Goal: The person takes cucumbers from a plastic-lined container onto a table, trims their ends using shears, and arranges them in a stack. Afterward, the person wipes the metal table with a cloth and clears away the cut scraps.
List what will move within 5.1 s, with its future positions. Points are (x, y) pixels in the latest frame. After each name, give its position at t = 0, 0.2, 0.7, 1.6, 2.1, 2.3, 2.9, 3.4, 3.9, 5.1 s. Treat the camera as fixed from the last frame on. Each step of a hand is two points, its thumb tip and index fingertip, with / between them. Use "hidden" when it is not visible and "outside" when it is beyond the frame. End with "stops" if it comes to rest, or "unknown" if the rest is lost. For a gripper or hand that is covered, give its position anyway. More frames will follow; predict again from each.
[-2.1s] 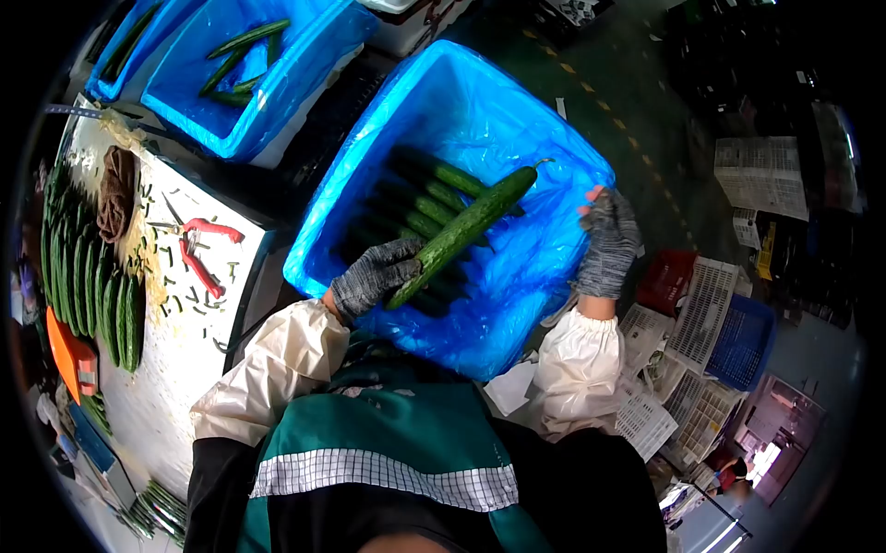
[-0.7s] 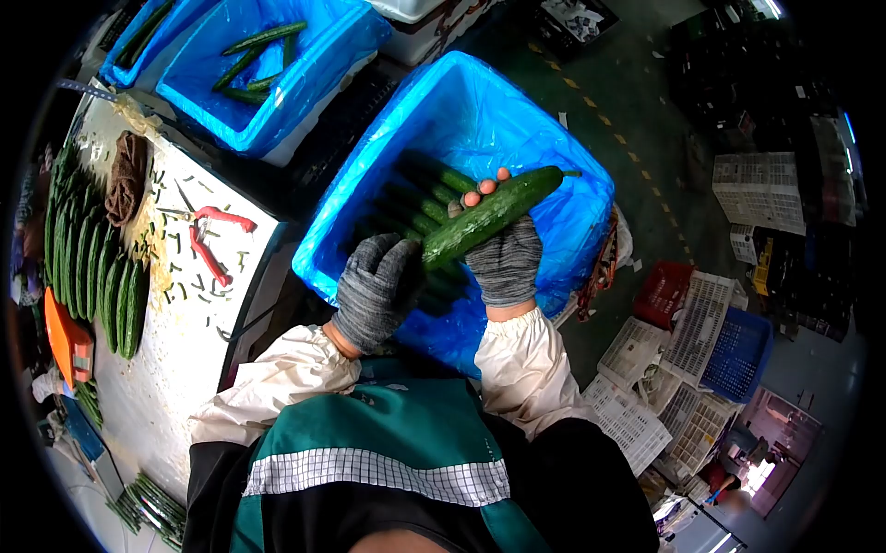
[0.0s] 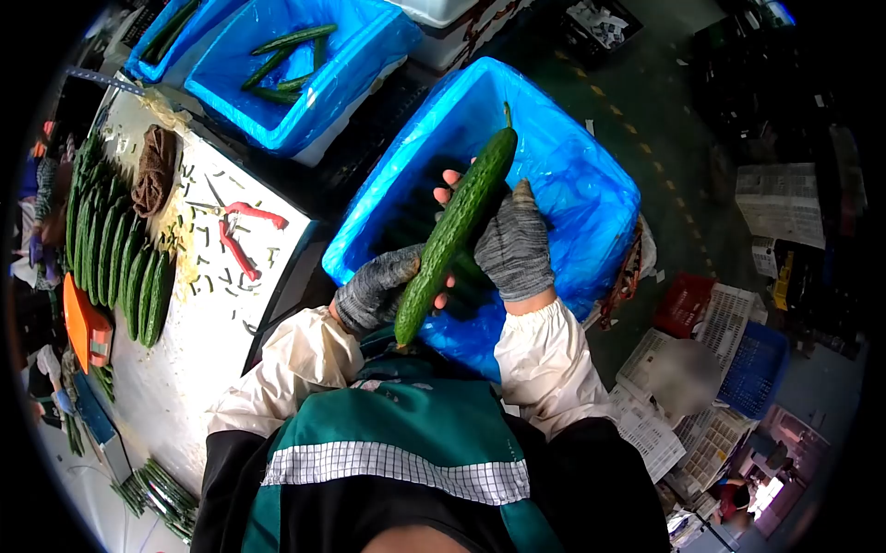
large green cucumber: (455, 235) (450, 237) (425, 235) (167, 315) (173, 320) stops
left hand: (414, 260)/(449, 256) (409, 257)/(445, 258) (382, 243)/(425, 245) (174, 359)/(155, 336) (150, 359)/(138, 359) (167, 376)/(155, 368) (172, 371)/(170, 376) (246, 305)/(239, 302) (477, 195)/(499, 171) (465, 190)/(463, 169)
right hand: (519, 178)/(477, 164) (501, 177)/(458, 168) (450, 188)/(435, 185) (492, 230)/(477, 213) (469, 253)/(452, 245) (473, 249)/(457, 243) (513, 254)/(506, 247) (480, 202)/(492, 179) (528, 257)/(524, 257) (504, 238)/(506, 240)

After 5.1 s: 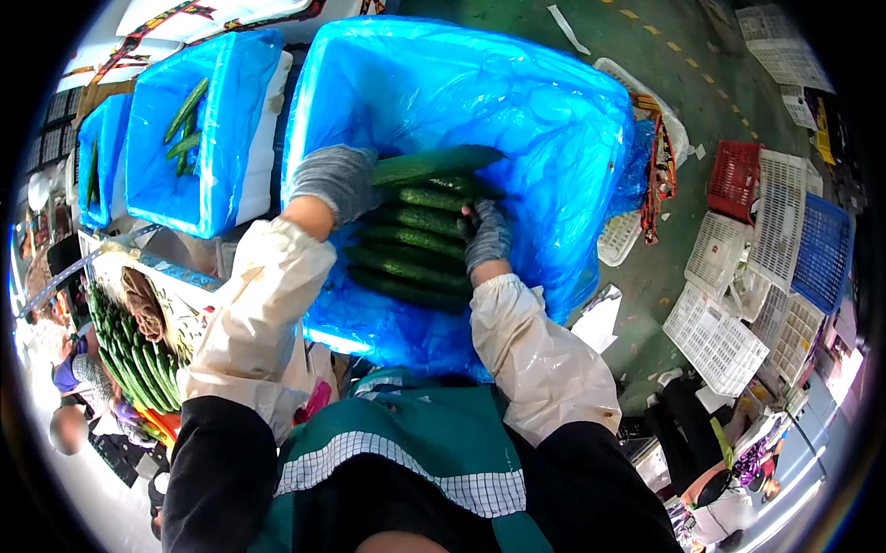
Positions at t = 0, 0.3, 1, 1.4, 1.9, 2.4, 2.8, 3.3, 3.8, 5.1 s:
long green cucumber: (426, 166) (384, 173) (296, 266) (264, 307) (211, 387) (254, 418) (241, 422) (249, 429) hidden (174, 465)
slender green cucumber: (460, 185) (442, 169) (428, 160) (417, 187) (271, 303) (219, 377) (231, 396) (235, 389) (237, 413) (221, 407)
left hand: (377, 194)/(369, 166) (327, 263)/(339, 246) (273, 314)/(321, 319) (243, 339)/(282, 344) (262, 457)/(243, 425) (271, 463)/(255, 446) (250, 439)/(236, 439) (248, 449)/(247, 444) (234, 461)/(237, 456) (151, 467)/(147, 456)
right hand: (476, 199)/(481, 200) (480, 177)/(487, 168) (454, 181)/(475, 158) (436, 215)/(437, 228) (267, 345)/(270, 360) (222, 435)/(228, 402) (222, 422)/(203, 408) (222, 414)/(206, 406) (223, 434)/(209, 428) (251, 436)/(233, 417)

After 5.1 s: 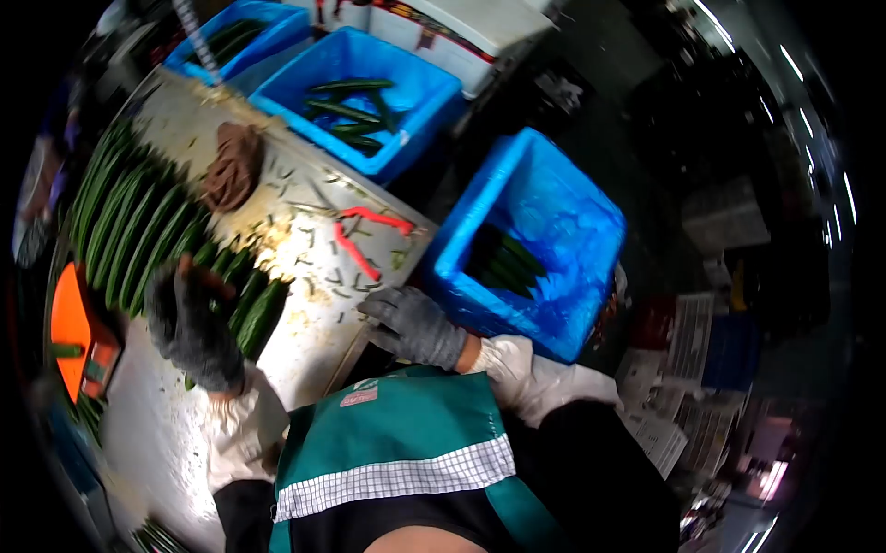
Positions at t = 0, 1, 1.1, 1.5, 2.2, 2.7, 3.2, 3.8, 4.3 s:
green cucumber with stem: hidden hidden hidden hidden (516, 255) (519, 248) (556, 210) (569, 225) (382, 350)
dark green cucumber: hidden hidden hidden hidden (501, 272) (502, 273) (564, 240) (550, 250) (382, 316)
left hand: (180, 276)/(185, 257) (479, 234)/(482, 221) (470, 246)/(476, 235) (488, 254)/(493, 238) (487, 261)/(493, 237) (500, 253)/(500, 239) (545, 227)/(540, 227) (565, 240)/(567, 243) (359, 381)/(356, 340)
right hand: (372, 339)/(361, 308) (513, 261)/(510, 231) (510, 261)/(507, 230) (514, 259)/(515, 236) (526, 280)/(516, 282) (527, 272)/(520, 280) (598, 237)/(589, 237) (601, 201)/(588, 202) (423, 289)/(397, 276)

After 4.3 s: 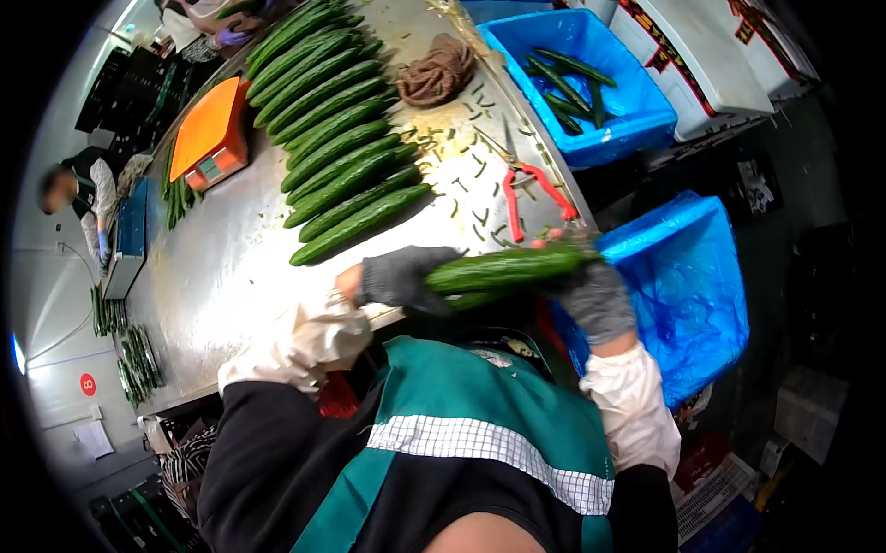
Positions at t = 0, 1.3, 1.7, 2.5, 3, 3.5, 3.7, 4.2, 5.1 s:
green cucumber with stem: (487, 294) (368, 247) stops
dark green cucumber: (507, 268) (373, 288) stops
pair of thick cucumbers: hidden hidden hidden (621, 328) (625, 327) (638, 319) (644, 316) (633, 316) (674, 241)
pair of long cucumbers: hidden hidden hidden (602, 344) (601, 338) (612, 334) (606, 335) (601, 333) (623, 319)
left hand: (446, 309)/(469, 272) (467, 267)/(492, 230) (632, 317)/(655, 307) (620, 328)/(622, 309) (623, 322)/(624, 308) (627, 331)/(643, 316) (642, 351)/(658, 336) (631, 324)/(636, 305) (675, 209)/(688, 194)
right hand: (560, 265)/(543, 241) (615, 333)/(640, 306) (625, 335)/(635, 336) (622, 358)/(608, 364) (638, 350)/(618, 354) (646, 333)/(631, 340) (633, 331)/(625, 341) (622, 331)/(619, 335) (644, 327)/(650, 324)

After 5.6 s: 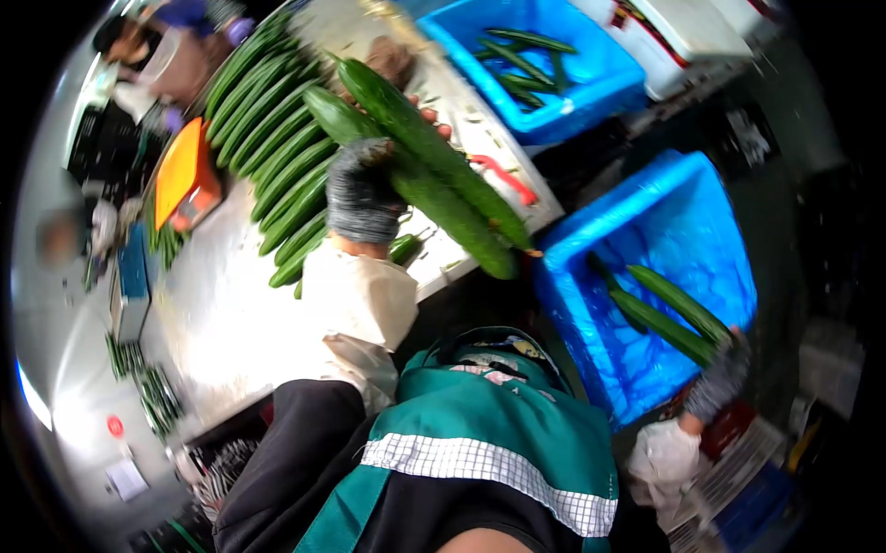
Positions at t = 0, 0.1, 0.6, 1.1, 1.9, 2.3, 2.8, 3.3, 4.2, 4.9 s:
pair of thick cucumbers: (419, 166) (301, 179) (347, 276) (354, 282) (360, 296) (353, 306) stops
pair of long cucumbers: (673, 317) (693, 318) (657, 256) (591, 255) (538, 223) (534, 231) (505, 242) (413, 260) (360, 279) (356, 268)
left hand: (383, 147)/(416, 102) (286, 186)/(312, 126) (366, 277)/(348, 236) (374, 291)/(358, 247) (389, 311)/(385, 285) (289, 322)/(285, 312) (289, 321)/(288, 318) (267, 324)/(270, 323) (262, 304)/(269, 302) (261, 334)/(262, 327)
right hand: (726, 338)/(734, 328) (750, 351)/(758, 337) (756, 288)/(764, 269) (703, 261)/(708, 238) (645, 201)/(642, 171) (647, 215)/(640, 181) (608, 220)/(605, 182) (491, 221)/(490, 194) (413, 239)/(410, 214) (409, 237)/(408, 214)

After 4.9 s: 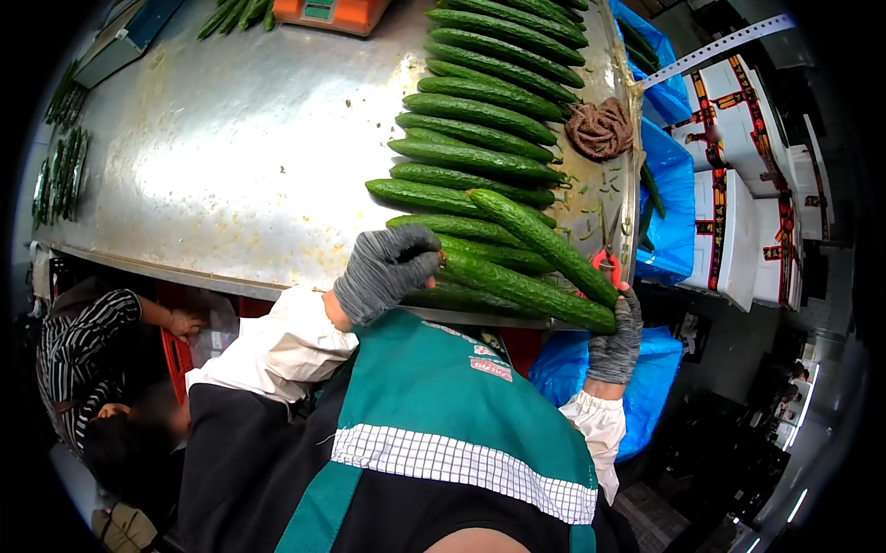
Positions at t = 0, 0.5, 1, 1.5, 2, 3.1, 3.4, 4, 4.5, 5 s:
pair of long cucumbers: (536, 267) (530, 272) (520, 257) (476, 232) (513, 240) (500, 213) stops
thin dark cucumber: (565, 392) (565, 392) (565, 392) (565, 392) (565, 392) (565, 392) (565, 392) (565, 392) (573, 376) (611, 436)
left hand: (434, 259)/(436, 252) (414, 186)/(417, 184) (428, 230)/(423, 225) (374, 185)/(371, 183) (468, 274)/(478, 265) (613, 338)/(628, 338) (657, 441)/(669, 441) (618, 481)/(632, 477) (612, 379)/(634, 372) (618, 406)/(624, 400)
right hand: (620, 299)/(624, 284) (613, 298)/(614, 283) (602, 289)/(603, 276) (564, 235)/(568, 220) (555, 190)/(549, 191) (639, 353)/(621, 336) (590, 418)/(581, 403) (601, 414)/(600, 412) (584, 400)/(583, 396) (615, 467)/(626, 457)

